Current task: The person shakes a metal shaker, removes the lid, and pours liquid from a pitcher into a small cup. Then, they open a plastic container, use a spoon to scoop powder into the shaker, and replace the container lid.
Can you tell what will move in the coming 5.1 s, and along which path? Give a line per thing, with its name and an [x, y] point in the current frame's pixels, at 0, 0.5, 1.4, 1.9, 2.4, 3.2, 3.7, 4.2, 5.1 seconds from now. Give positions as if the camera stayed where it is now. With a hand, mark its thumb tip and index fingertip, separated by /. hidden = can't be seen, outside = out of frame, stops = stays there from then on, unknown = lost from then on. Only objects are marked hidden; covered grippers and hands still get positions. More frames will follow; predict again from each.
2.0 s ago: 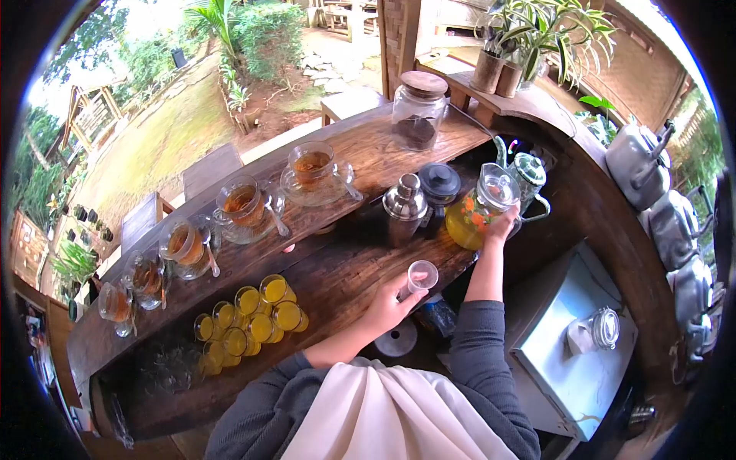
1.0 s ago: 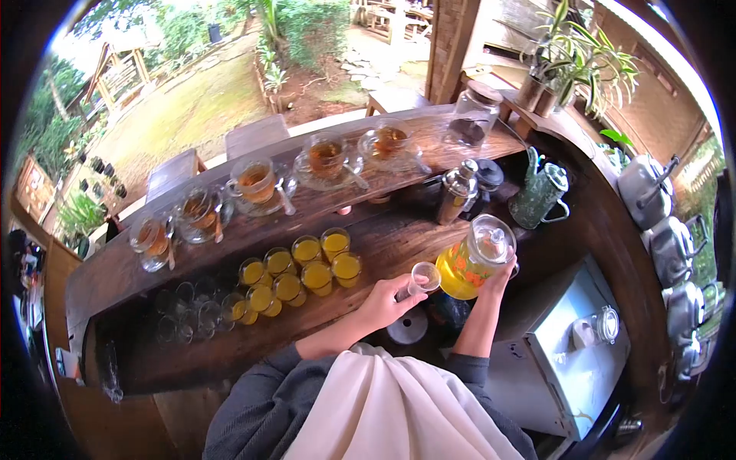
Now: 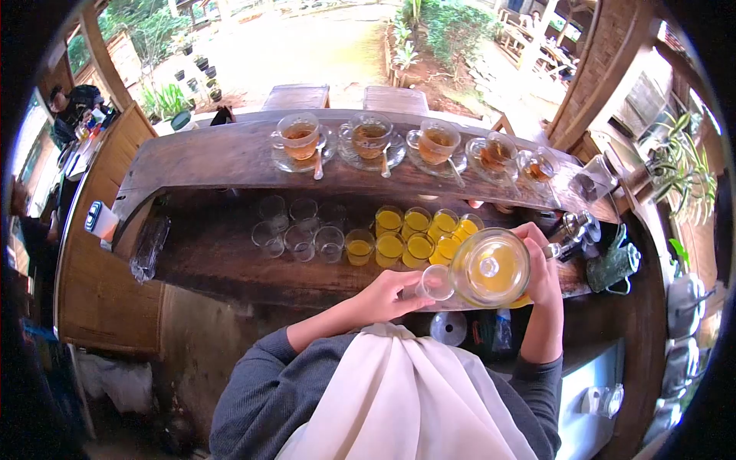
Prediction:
glass pitcher with flower print: [491, 269] [449, 259] [424, 248] [428, 245] [431, 245] [430, 246] [431, 249] [434, 250] [476, 257]
small clear measuring cup: [432, 284] [406, 283] [396, 276] [399, 273] [402, 272] [403, 275] [403, 276] [405, 277] [422, 277]
left hand: [429, 301]/[441, 281] [398, 301]/[410, 278] [390, 295]/[398, 269] [394, 292]/[404, 267] [397, 291]/[405, 267] [398, 293]/[405, 269] [399, 296]/[406, 271] [401, 297]/[408, 272] [417, 295]/[426, 271]
right hand: [527, 234]/[510, 239] [489, 217]/[485, 218] [467, 206]/[467, 201] [469, 204]/[472, 198] [469, 206]/[475, 199] [467, 207]/[475, 202] [468, 208]/[476, 204] [473, 209]/[479, 206] [509, 225]/[495, 233]

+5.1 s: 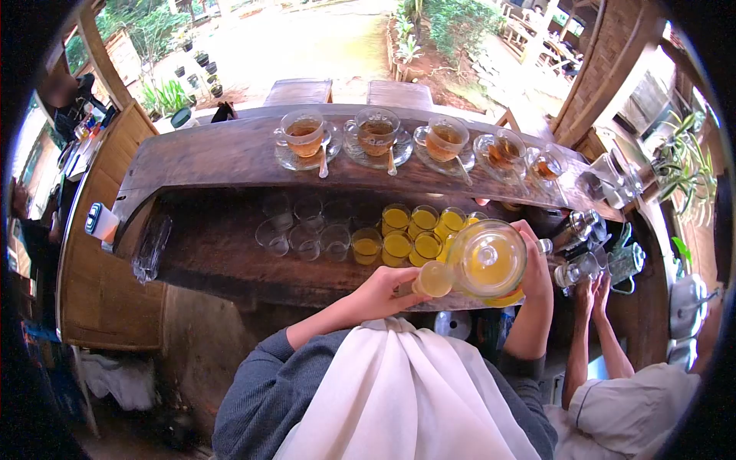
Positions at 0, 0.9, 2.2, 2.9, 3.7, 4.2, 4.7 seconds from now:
glass pitcher with flower print: [488, 261] [522, 276] [544, 241] stops
small clear measuring cup: [431, 279] [457, 276] [444, 269] [428, 271] [398, 274] [370, 276] [357, 278]
left hand: [426, 298]/[435, 274] [452, 292]/[461, 270] [437, 285]/[439, 271] [423, 288]/[425, 274] [396, 291]/[400, 275] [365, 292]/[373, 269] [352, 295]/[357, 272]
right hand: [520, 227]/[505, 235] [562, 262]/[545, 251] [573, 251]/[567, 241] [576, 243]/[573, 240] [487, 245]/[492, 213] [359, 297]/[362, 244] [347, 294]/[346, 252]

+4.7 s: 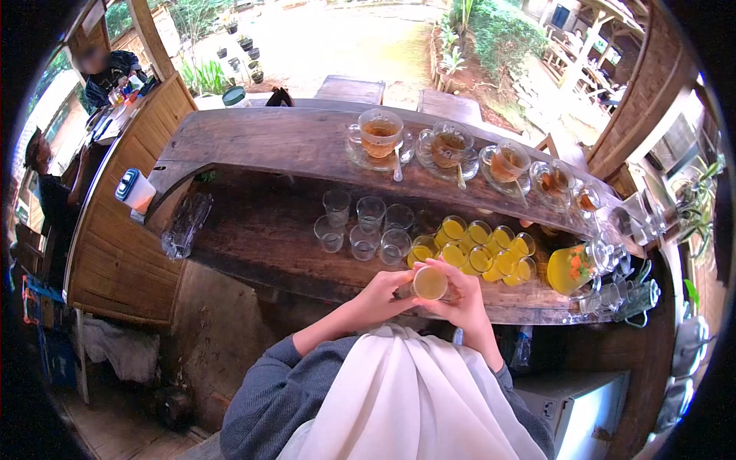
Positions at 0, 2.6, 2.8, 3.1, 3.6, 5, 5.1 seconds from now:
small clear measuring cup: [428, 284] [479, 230] [479, 228] [477, 223] [477, 227] [563, 279] [561, 279]
left hand: [418, 299]/[425, 277] [374, 286]/[379, 277] unknown
right hand: [419, 298]/[426, 258] [456, 247]/[449, 220] [455, 247]/[444, 223] [452, 245]/[438, 224] [452, 248]/[436, 229] [554, 279]/[570, 268] [553, 277]/[567, 268]

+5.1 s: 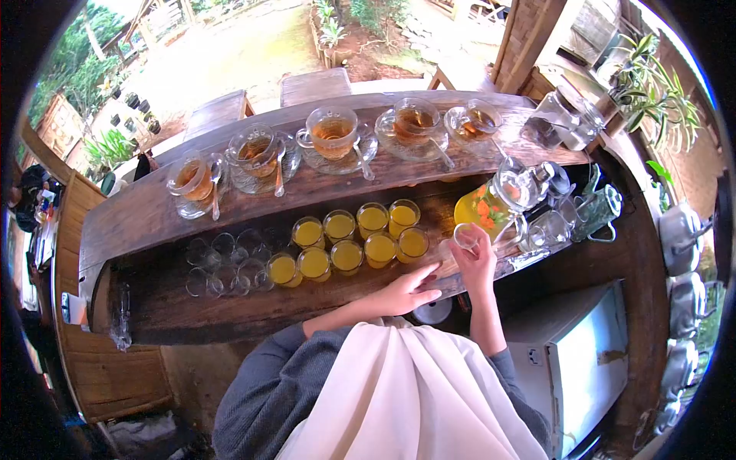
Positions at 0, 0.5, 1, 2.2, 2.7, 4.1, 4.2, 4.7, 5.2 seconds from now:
metal shaker body: hidden hidden hidden [531, 186] [558, 179] [274, 346] [262, 328] [207, 306] [151, 337]
metal shaker lid: [542, 175] [542, 175] [542, 175] [545, 172] [577, 147] [360, 324] [339, 299] [265, 247] [180, 302]
left hand: [439, 290]/[439, 263] [451, 282]/[449, 252] [452, 276]/[448, 248] [453, 281]/[454, 262] [452, 284]/[452, 265] [249, 324]/[264, 291] [247, 318]/[248, 294] [238, 329]/[181, 288] [189, 342]/[149, 290]
right hand: [452, 241]/[470, 222] [452, 242]/[470, 223] [552, 188]/[569, 174] [542, 169]/[553, 160] [579, 139]/[591, 136] [371, 374]/[363, 352] [346, 309]/[331, 300] [234, 232]/[245, 202] [128, 336]/[123, 309]

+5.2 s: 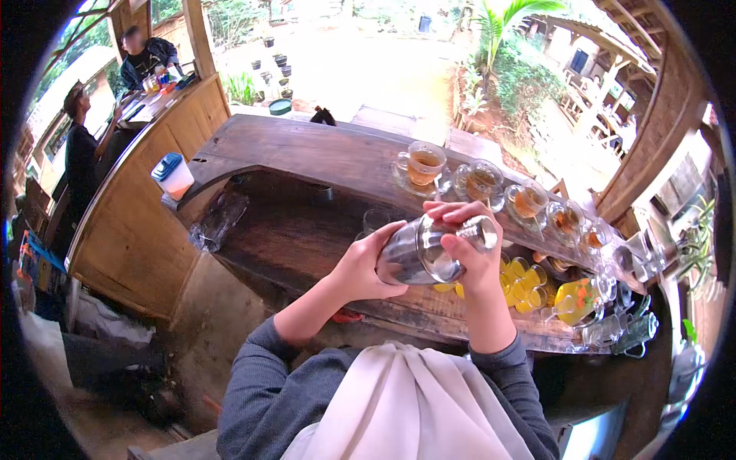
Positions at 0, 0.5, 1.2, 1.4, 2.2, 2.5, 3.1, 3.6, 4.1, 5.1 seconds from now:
metal shaker body: [401, 255] [374, 267] [433, 282] [447, 291] [473, 311] [480, 337] [448, 337] [380, 314] [302, 277] [276, 230]
metal shaker lid: [454, 244] [432, 257] [476, 277] [481, 279] [517, 311] [563, 313] [503, 315] [426, 298] [344, 270] [317, 251]
left hand: [406, 282]/[403, 219] [389, 290]/[381, 231] [433, 309]/[434, 250] [445, 317]/[443, 259] [464, 338]/[471, 286] [468, 348]/[481, 304] [442, 340]/[449, 302] [376, 325]/[381, 283] [300, 292]/[304, 253] [271, 253]/[276, 221]
right hand: [440, 237]/[450, 215] [414, 252]/[426, 229] [477, 263]/[485, 252] [484, 267]/[489, 258] [514, 313]/[517, 298] [575, 315]/[577, 295] [499, 310]/[506, 300] [413, 292]/[421, 284] [328, 261]/[332, 255] [304, 238]/[308, 232]

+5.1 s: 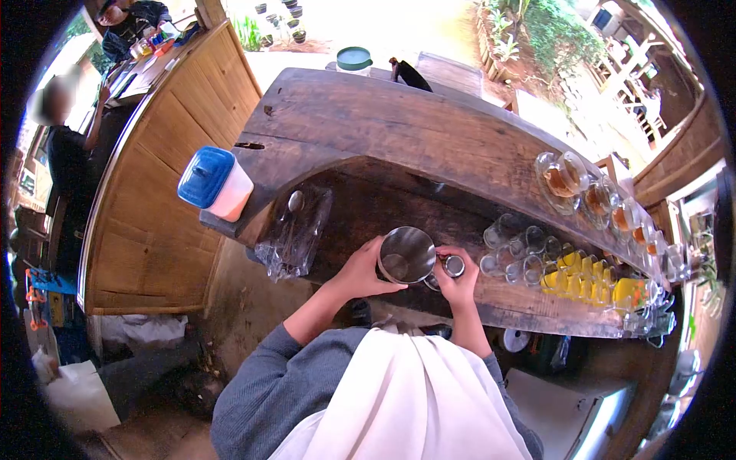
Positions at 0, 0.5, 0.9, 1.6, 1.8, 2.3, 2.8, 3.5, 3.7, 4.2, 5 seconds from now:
clear plastic bag: [293, 233] [293, 233] [293, 233] [293, 233] [293, 233] [291, 240] [281, 246] [277, 256] [275, 256] [257, 271] [257, 271]
metal spoon: [292, 210] [292, 210] [292, 210] [292, 210] [292, 210] [292, 210] [292, 210] [298, 216] [295, 213] [295, 209] [243, 146]
left hand: [403, 286]/[398, 237] [415, 284]/[406, 234] [415, 286]/[398, 229] [373, 294]/[348, 235] [347, 294]/[315, 241] [263, 277]/[262, 259] [257, 272]/[270, 257] [265, 273]/[273, 257] [261, 272]/[273, 256] [185, 275]/[193, 250] [175, 177]/[186, 160]
right hand: [436, 258]/[442, 249] [430, 265]/[445, 240] [433, 267]/[462, 238] [453, 279]/[498, 235] [456, 294]/[508, 239] [302, 283]/[292, 255] [292, 242]/[295, 228] [287, 244]/[291, 233] [296, 249]/[299, 233] [289, 253]/[297, 252] [210, 214]/[234, 176]

